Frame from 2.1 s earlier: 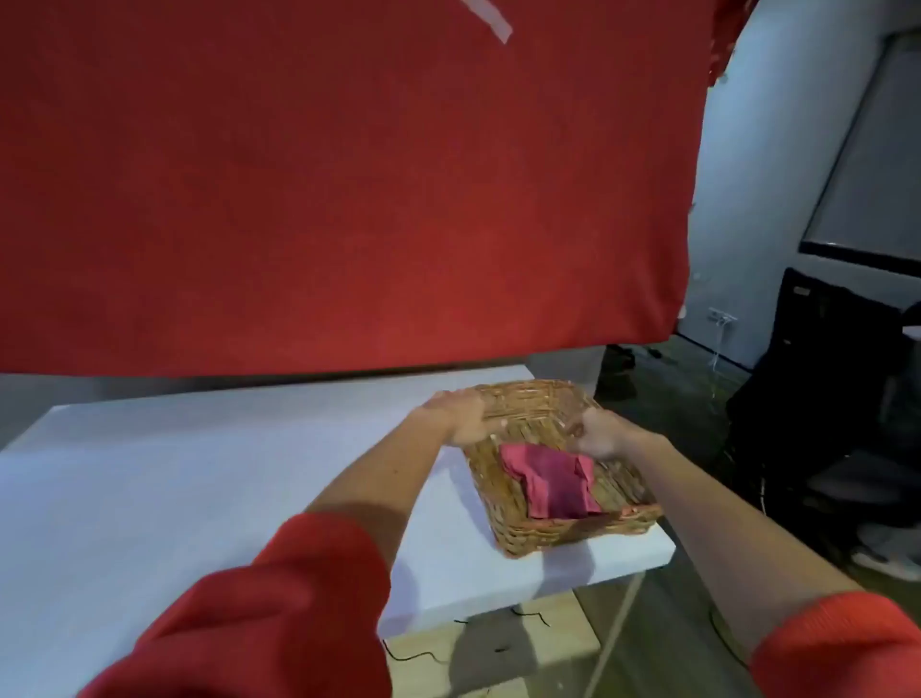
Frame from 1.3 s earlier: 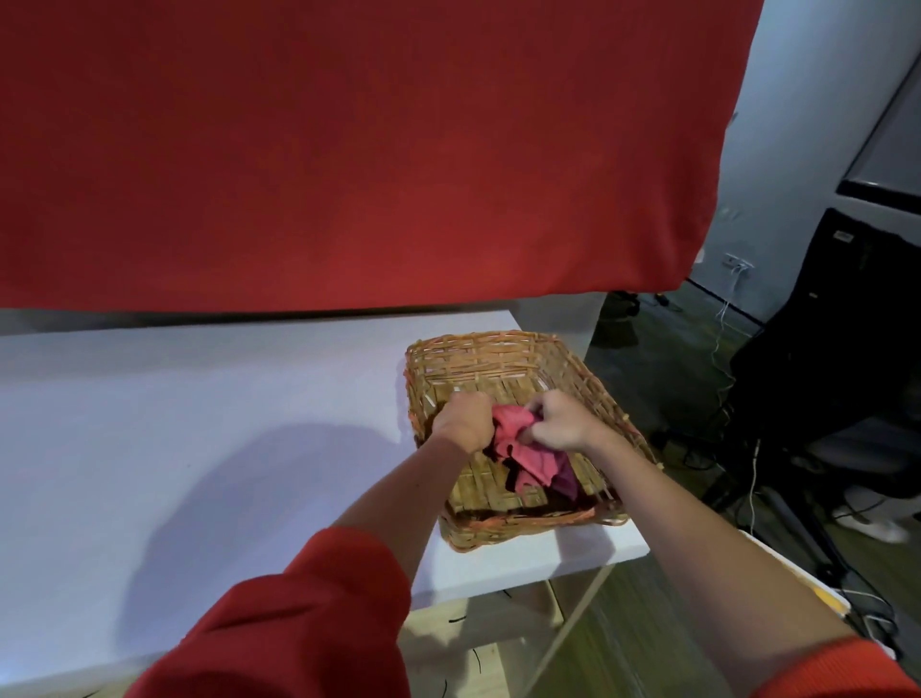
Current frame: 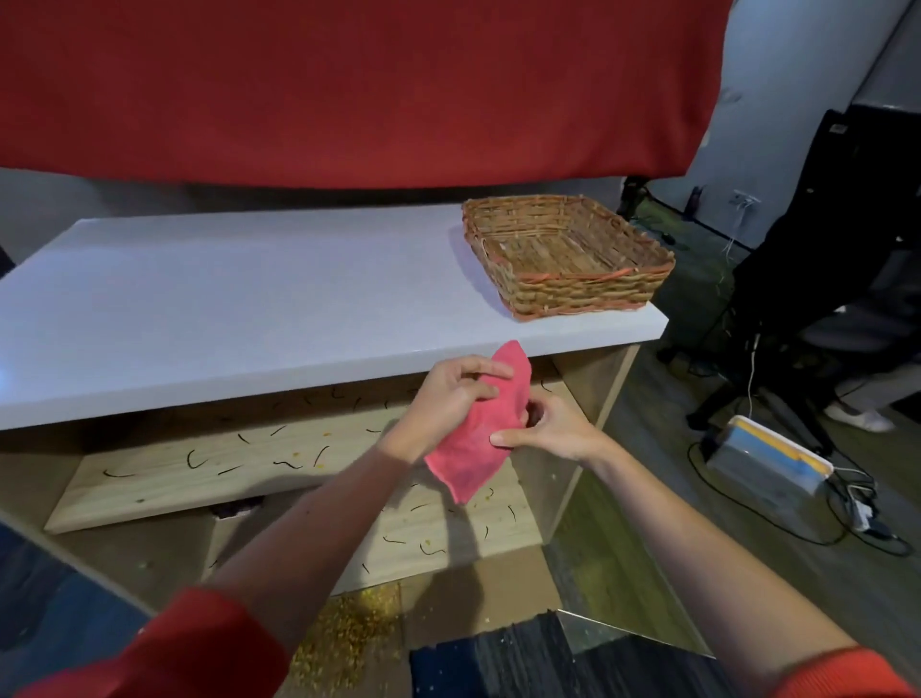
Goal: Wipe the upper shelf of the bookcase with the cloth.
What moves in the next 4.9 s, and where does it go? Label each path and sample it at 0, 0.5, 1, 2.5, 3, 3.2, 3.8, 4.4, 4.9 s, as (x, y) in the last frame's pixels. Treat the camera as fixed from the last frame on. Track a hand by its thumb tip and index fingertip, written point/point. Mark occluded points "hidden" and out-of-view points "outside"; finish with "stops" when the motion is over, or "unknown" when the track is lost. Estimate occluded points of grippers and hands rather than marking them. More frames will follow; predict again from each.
pink cloth: (482, 422) (483, 434) (478, 407) (518, 389) (495, 387) (511, 377) (485, 387) (507, 358) (498, 353)
left hand: (491, 392)/(514, 377) (466, 420)/(467, 395) (453, 389)/(452, 372) (502, 452)/(486, 382) (479, 456)/(455, 383) (476, 453)/(451, 382) (478, 450)/(457, 386) (438, 368)/(430, 351) (440, 373)/(424, 345)
right hand: (492, 442)/(493, 411) (490, 411)/(496, 406) (500, 392)/(483, 391) (511, 371)/(507, 374) (484, 368)/(481, 372) (500, 360)/(501, 359) (469, 370)/(468, 376) (503, 334)/(497, 340) (489, 329)/(489, 328)

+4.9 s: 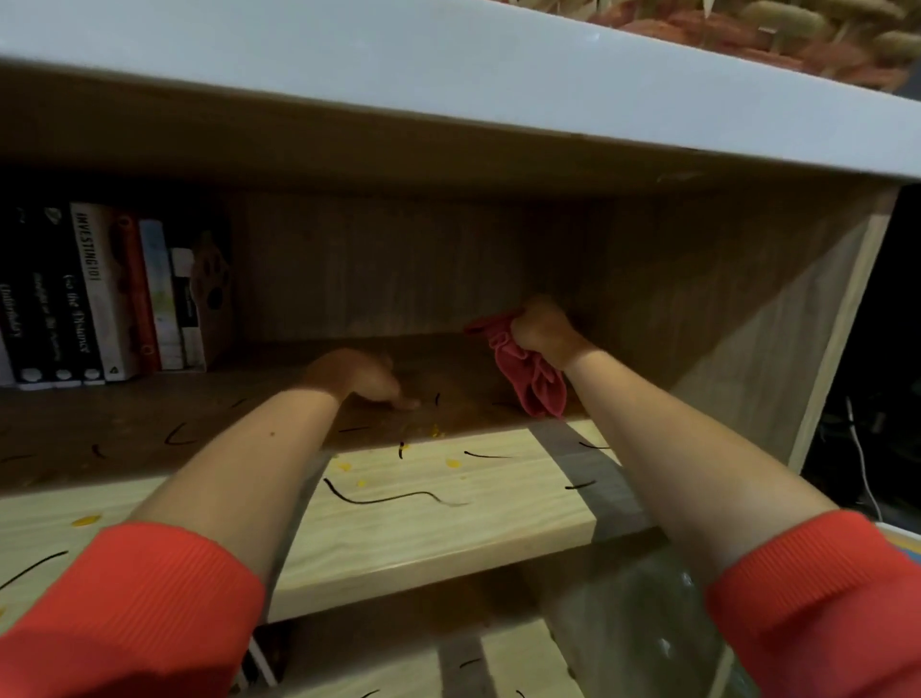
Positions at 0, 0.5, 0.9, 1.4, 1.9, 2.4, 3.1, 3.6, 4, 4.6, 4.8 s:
pink cloth: (525, 364) (530, 365) (490, 379) (486, 370) (477, 365) (425, 399) (371, 442) (356, 459) (380, 453) (271, 434) (270, 448)
left hand: (417, 403)/(388, 365) (411, 407)/(388, 378) (412, 411)/(388, 386) (410, 406)/(385, 378) (411, 406)/(386, 379) (353, 374)/(354, 361) (250, 415)/(249, 415) (241, 416)/(246, 417) (230, 420)/(250, 408) (101, 429)/(143, 415) (69, 423)/(64, 455)
right hand: (506, 321)/(503, 328) (502, 345)/(513, 341) (464, 351)/(467, 362) (465, 362)/(460, 365) (451, 353)/(453, 360) (406, 379)/(381, 392) (324, 405)/(328, 429) (335, 419)/(337, 445) (359, 417)/(362, 439) (249, 396)/(249, 413) (240, 422)/(236, 442)

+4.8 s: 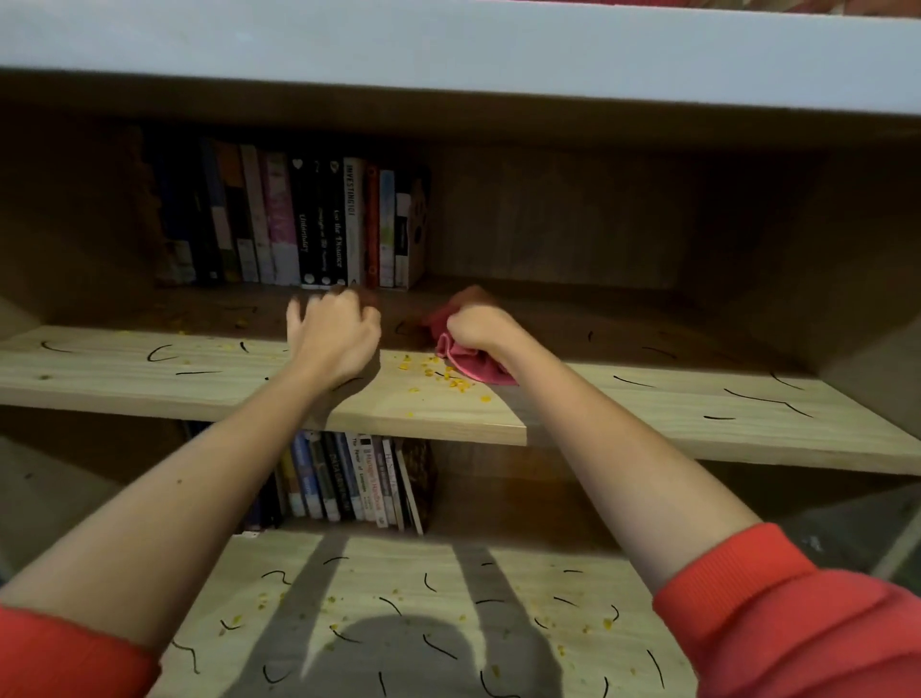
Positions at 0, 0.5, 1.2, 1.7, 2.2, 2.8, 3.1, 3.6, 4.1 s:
pink cloth: (463, 348) (509, 317) (451, 326) (467, 349) (482, 351) (475, 382) (364, 368) (305, 373) (271, 374)
left hand: (366, 305)/(358, 325) (404, 315)/(396, 304) (390, 320)/(379, 356) (346, 330)/(361, 335) (333, 320)/(343, 324) (327, 314)/(343, 326) (264, 292)/(309, 309) (213, 303)/(255, 313) (168, 346)/(226, 321)
right hand: (447, 326)/(442, 340) (501, 294)/(491, 300) (451, 316)/(417, 317) (460, 331)/(438, 342) (460, 324)/(454, 345) (458, 341)/(451, 355) (361, 330)/(355, 335) (296, 348)/(295, 350) (277, 361)/(255, 356)

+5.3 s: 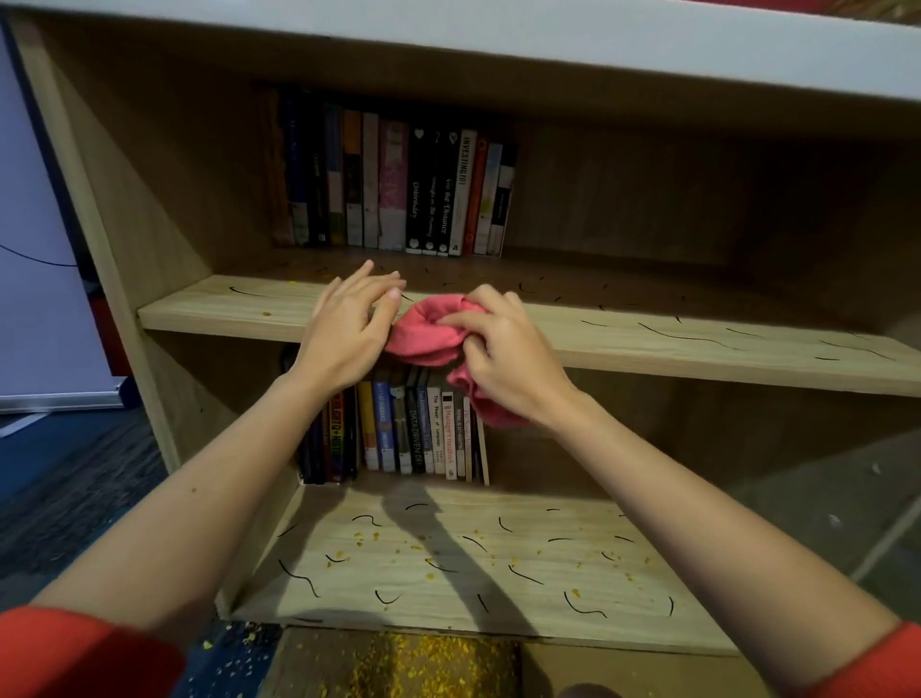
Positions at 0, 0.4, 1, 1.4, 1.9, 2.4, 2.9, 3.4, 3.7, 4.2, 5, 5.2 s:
pink cloth: (439, 338) (517, 266) (440, 292) (422, 321) (412, 347) (396, 306) (428, 262) (392, 267) (365, 276) (373, 309) (342, 369) (326, 360)
left hand: (398, 287)/(407, 278) (384, 259)/(377, 260) (372, 258)/(368, 245) (358, 271)/(386, 263) (364, 297)/(380, 275) (339, 278)/(351, 260) (297, 247)/(305, 245) (299, 247)/(289, 241) (299, 251)/(286, 240) (278, 253)/(277, 247) (273, 255)/(278, 251) (271, 258)/(284, 250)
right hand: (463, 324)/(439, 312) (506, 234)/(499, 248) (440, 272)/(416, 280) (435, 322)/(410, 306) (439, 390)/(425, 352) (416, 314)/(395, 289) (430, 221)/(408, 226) (375, 255)/(376, 263) (368, 268)/(337, 272) (400, 297)/(365, 307) (370, 393)/(336, 366) (349, 368)/(333, 353)

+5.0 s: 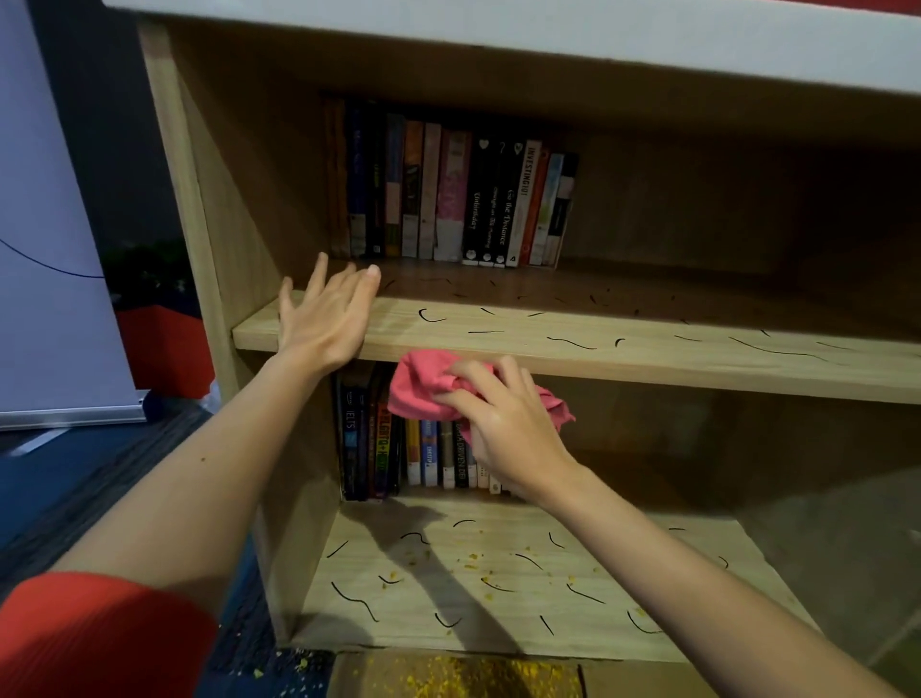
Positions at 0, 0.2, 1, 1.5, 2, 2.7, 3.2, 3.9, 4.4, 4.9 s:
pink cloth: (446, 389) (437, 381) (467, 337) (418, 332) (418, 254) (366, 279) (371, 330) (404, 364) (380, 336) (337, 337)
left hand: (370, 269)/(362, 264) (368, 273)/(369, 263) (370, 282)/(369, 270) (365, 280)/(367, 264) (287, 240)/(291, 221) (293, 244)/(274, 204) (271, 246)/(306, 248) (326, 325)/(314, 281) (294, 313)/(291, 278) (255, 321)/(253, 292)
right hand: (474, 413)/(442, 385) (466, 389)/(441, 372) (481, 334)/(468, 318) (437, 341)/(420, 315) (411, 213)/(400, 220) (344, 271)/(322, 278) (403, 310)/(366, 332) (433, 382)/(407, 350) (406, 324)/(376, 308) (341, 336)/(308, 323)

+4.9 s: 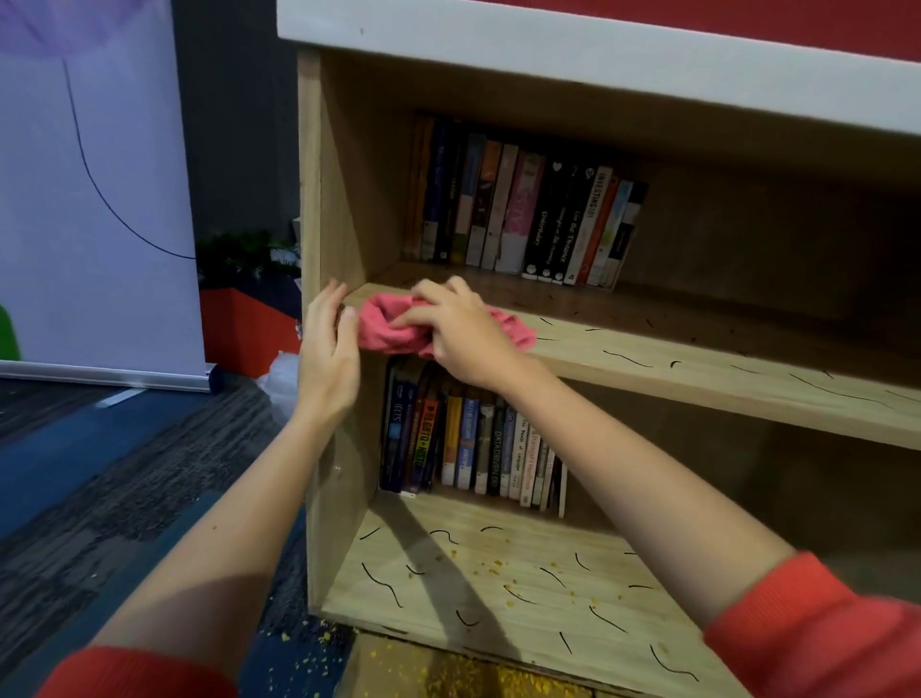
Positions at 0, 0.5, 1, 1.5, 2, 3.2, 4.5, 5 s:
pink cloth: (413, 327) (477, 333) (480, 352) (487, 349) (485, 348) (488, 290) (476, 346) (448, 335)
left hand: (346, 304)/(345, 279) (369, 321)/(371, 294) (391, 317)/(399, 297) (388, 322)/(400, 298) (395, 329)/(399, 299) (379, 307)/(399, 314) (381, 297)/(372, 284) (385, 300)/(373, 287)
right hand: (417, 326)/(389, 311) (500, 349)/(485, 322) (500, 392)/(485, 356) (514, 364)/(493, 343) (508, 380)/(488, 354) (504, 249)/(468, 238) (432, 308)/(420, 303) (417, 300)/(392, 299)

